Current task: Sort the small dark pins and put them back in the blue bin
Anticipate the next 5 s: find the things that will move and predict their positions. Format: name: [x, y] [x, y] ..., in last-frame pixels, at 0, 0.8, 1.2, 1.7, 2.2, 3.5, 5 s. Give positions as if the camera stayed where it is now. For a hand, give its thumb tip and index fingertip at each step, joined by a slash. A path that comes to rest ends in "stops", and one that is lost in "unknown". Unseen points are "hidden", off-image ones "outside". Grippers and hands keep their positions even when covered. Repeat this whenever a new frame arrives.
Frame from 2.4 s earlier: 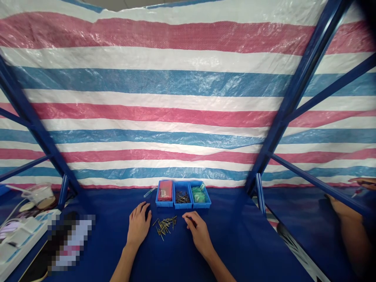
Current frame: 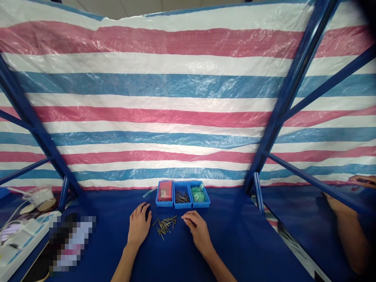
small dark pin: [182, 217] [184, 218] [183, 215] [182, 218] [184, 213] [187, 205] hidden
right hand: [185, 217]/[180, 217] [185, 218]/[185, 222] [186, 215]/[182, 217] [185, 218]/[185, 221] [186, 215]/[184, 216] [186, 203]/[188, 212] [178, 217]/[176, 220]

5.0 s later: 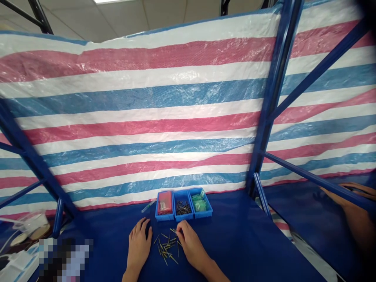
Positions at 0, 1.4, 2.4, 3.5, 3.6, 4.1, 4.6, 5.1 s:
small dark pin: [173, 230] [179, 224] [180, 227] [181, 222] [181, 223] [181, 225] stops
right hand: [180, 231]/[178, 235] [184, 224]/[182, 228] [183, 229]/[182, 231] [183, 226]/[183, 228] [183, 225]/[184, 228] [183, 226]/[182, 230] [181, 226]/[180, 231] [181, 226]/[180, 231]

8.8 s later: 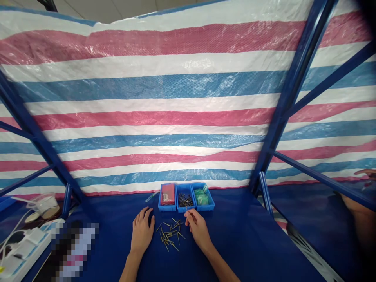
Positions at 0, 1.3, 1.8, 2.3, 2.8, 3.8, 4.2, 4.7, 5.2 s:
small dark pin: hidden [178, 224] [179, 224] [184, 204] hidden hidden hidden hidden hidden
small dark pin: hidden hidden hidden hidden hidden [178, 220] [178, 220] [182, 213] hidden
right hand: [187, 212]/[185, 218] [183, 224]/[178, 217] [181, 224]/[180, 228] [183, 221]/[183, 204] [184, 221]/[181, 208] [182, 223]/[179, 225] [182, 222]/[178, 225] [186, 219]/[180, 214] [184, 221]/[181, 223]

